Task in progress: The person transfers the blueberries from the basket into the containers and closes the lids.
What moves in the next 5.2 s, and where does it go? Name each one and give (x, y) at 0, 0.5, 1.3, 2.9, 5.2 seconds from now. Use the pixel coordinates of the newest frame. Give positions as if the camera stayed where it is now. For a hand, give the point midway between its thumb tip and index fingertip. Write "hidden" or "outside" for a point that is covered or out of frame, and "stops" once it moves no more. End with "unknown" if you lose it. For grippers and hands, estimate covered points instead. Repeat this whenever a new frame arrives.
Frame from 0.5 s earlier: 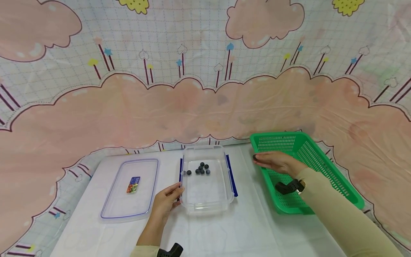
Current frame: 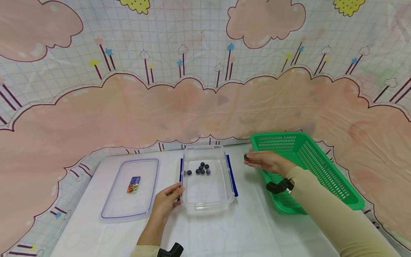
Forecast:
dark blueberry: (246, 157) (230, 159) (214, 160) hidden hidden
left hand: (179, 186) (179, 185) (179, 186) (179, 185) (103, 204)
right hand: (241, 157) (228, 160) (210, 159) (212, 150) unknown

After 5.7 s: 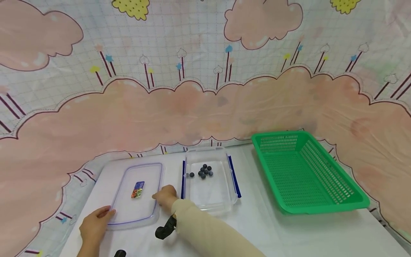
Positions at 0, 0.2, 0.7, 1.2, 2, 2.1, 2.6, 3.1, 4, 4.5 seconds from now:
clear plastic lid with blue rim and label: (136, 193) (134, 193) (132, 192) (130, 193) (149, 189) (153, 188) (176, 181) (196, 177) (208, 174) (209, 174)
left hand: (107, 209) (106, 209) (105, 209) (100, 210) (119, 204) (124, 202) (148, 194) (168, 189) (181, 184) (183, 185)
right hand: (153, 194) (152, 191) (152, 190) (151, 187) (171, 183) (176, 182) (196, 179) (214, 175) (225, 172) (226, 172)

